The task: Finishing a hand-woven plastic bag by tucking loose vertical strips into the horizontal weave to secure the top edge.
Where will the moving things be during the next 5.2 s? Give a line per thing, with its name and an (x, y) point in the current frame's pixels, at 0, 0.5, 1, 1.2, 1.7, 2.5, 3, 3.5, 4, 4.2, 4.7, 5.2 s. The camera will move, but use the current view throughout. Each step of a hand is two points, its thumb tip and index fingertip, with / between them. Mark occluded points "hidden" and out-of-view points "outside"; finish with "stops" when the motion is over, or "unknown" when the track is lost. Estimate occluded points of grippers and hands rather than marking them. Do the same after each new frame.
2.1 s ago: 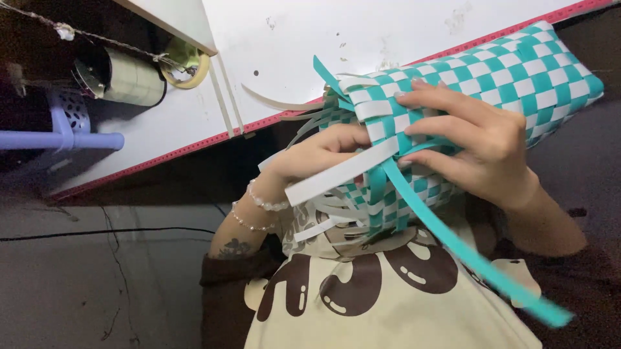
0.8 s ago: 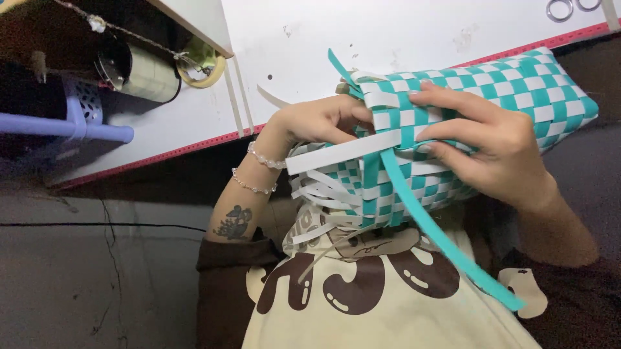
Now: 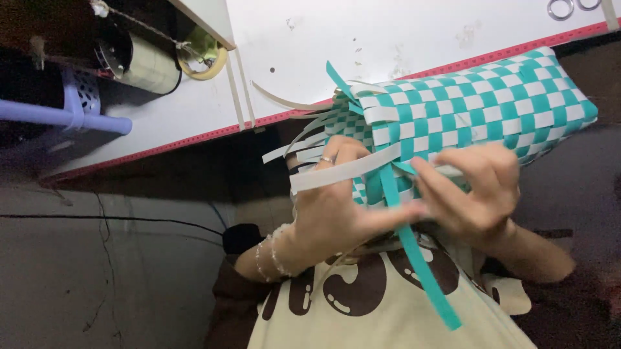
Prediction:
teal and white checkered woven plastic bag: (456, 121) (453, 135) (458, 129) (458, 128) (459, 130) (461, 131) (461, 129) (463, 132) (460, 127) (457, 123) (442, 130) (439, 133)
left hand: (420, 210)/(373, 163) (378, 171)/(391, 167) (398, 203)/(399, 161) (397, 199)/(399, 163) (399, 204)/(401, 163) (401, 206)/(398, 164) (399, 205)/(391, 162) (398, 203)/(390, 162) (393, 193)/(381, 150) (389, 182)/(377, 139) (383, 180)/(369, 136) (384, 177)/(377, 177)
right hand: (417, 166)/(418, 157) (472, 246)/(472, 259) (453, 165)/(448, 161) (444, 170)/(444, 162) (441, 178)/(430, 165) (424, 177)/(440, 177) (426, 173)/(425, 174) (431, 190)/(423, 188) (413, 192)/(418, 169) (398, 220)/(403, 197) (414, 284)/(401, 274) (396, 259)/(414, 261)

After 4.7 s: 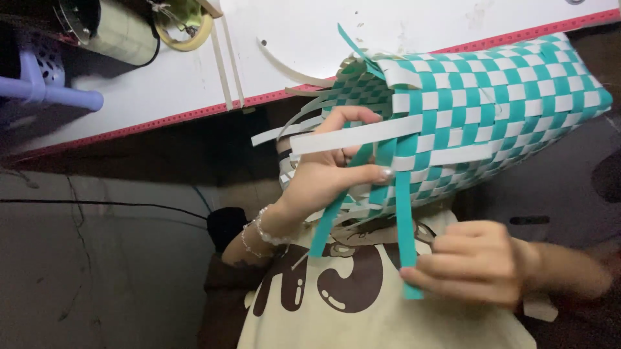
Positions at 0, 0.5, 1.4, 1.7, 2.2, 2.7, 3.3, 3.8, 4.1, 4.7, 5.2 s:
left hand: (389, 171)/(374, 123) (391, 168)/(381, 168) (392, 166)/(389, 139) (391, 166)/(377, 117) (391, 165)/(375, 118) (387, 144)/(373, 102) (388, 136)/(375, 94) (389, 143)/(377, 99) (391, 146)/(380, 104) stops
right hand: (417, 280)/(403, 269) (398, 253)/(416, 256) (436, 163)/(437, 173) (421, 185)/(432, 180) (411, 165)/(426, 170) (413, 202)/(399, 192) (413, 259)/(429, 239) (408, 236)/(406, 224) (418, 175)/(421, 177) (404, 243)/(407, 244) (432, 185)/(435, 178)

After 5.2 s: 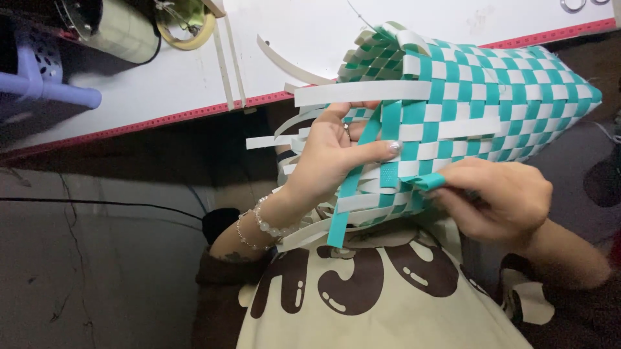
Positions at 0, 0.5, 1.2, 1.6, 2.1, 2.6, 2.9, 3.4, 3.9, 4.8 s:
teal and white checkered woven plastic bag: (456, 121) (458, 120) (457, 120) (459, 119) (457, 117) (457, 115) (459, 116) (456, 115) (463, 118) (444, 129)
left hand: (394, 149)/(382, 106) (394, 144)/(380, 106) (394, 147)/(382, 108) (395, 148)/(383, 108) (391, 141)/(378, 106) (391, 141)/(379, 103) (392, 141)/(380, 104) (392, 146)/(380, 111) (391, 155)/(384, 114) (351, 176)/(347, 164)
right hand: (433, 185)/(436, 178) (417, 185)/(412, 181) (426, 185)/(443, 192) (418, 209)/(426, 190) (422, 181)/(427, 185) (402, 224)/(428, 206) (401, 212)/(399, 197) (396, 251)/(420, 255) (421, 204)/(449, 163) (432, 181)/(452, 156)

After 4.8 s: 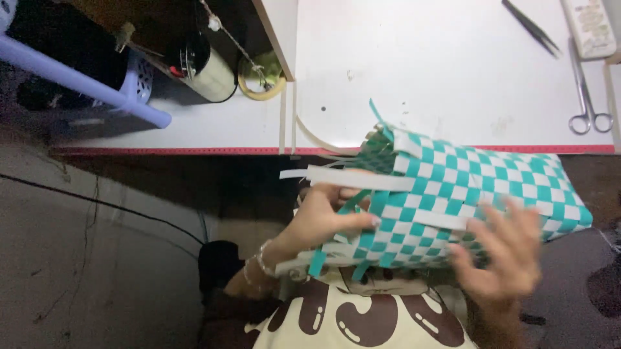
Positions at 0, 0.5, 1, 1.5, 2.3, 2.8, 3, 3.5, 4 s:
teal and white checkered woven plastic bag: (461, 199) (447, 192) (432, 188) (434, 191) (431, 187) (431, 186) (431, 186) (427, 186) (425, 179)
left hand: (378, 223)/(374, 212) (349, 204)/(359, 202) (335, 194)/(344, 163) (372, 233)/(398, 233) (323, 196)/(338, 177) (338, 191)/(354, 178) (338, 192)/(355, 181) (335, 183)/(347, 178) (344, 179)/(349, 150)
right hand: (446, 243)/(466, 223) (433, 210)/(438, 188) (412, 205)/(421, 186) (397, 240)/(389, 212) (409, 221)/(390, 222) (381, 213)/(375, 197) (379, 204)/(379, 189) (376, 188)/(363, 183) (367, 191)/(355, 188)

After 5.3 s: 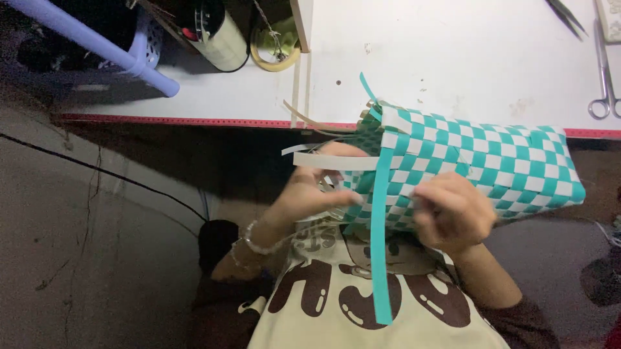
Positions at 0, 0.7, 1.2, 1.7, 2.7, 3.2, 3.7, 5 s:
left hand: (359, 198)/(358, 154) (374, 159)/(349, 183) (376, 182)/(384, 179) (380, 183)/(381, 176) (373, 184)/(382, 166) (387, 197)/(364, 185) (383, 164)/(366, 180) (373, 186)/(382, 153)
right hand: (409, 198)/(407, 186) (447, 182)/(433, 173) (421, 240)/(407, 207) (394, 256)/(403, 204) (478, 165)/(473, 158) (486, 143)/(477, 138) (474, 147)/(470, 147) (447, 184)/(457, 160)

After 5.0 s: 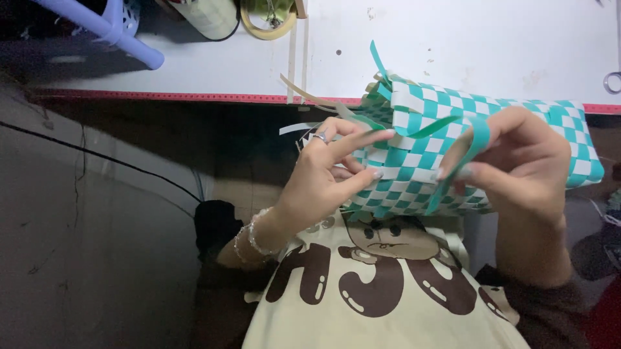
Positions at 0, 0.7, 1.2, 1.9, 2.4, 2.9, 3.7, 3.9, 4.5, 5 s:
left hand: (377, 170)/(387, 134) (378, 171)/(393, 144) (380, 173)/(390, 146) (385, 174)/(385, 157) (388, 175)/(381, 158) (384, 178)/(383, 149) (383, 172)/(381, 148) (381, 169)/(378, 152) (383, 171)/(381, 145) (377, 166)/(370, 151)
right hand: (458, 169)/(471, 142) (452, 128)/(472, 114) (441, 156)/(443, 151) (412, 131)/(426, 126) (409, 132)/(411, 126) (417, 119)/(425, 116) (421, 120)/(429, 109) (422, 115)/(427, 112) (495, 81)/(478, 87) (493, 76)/(477, 86)

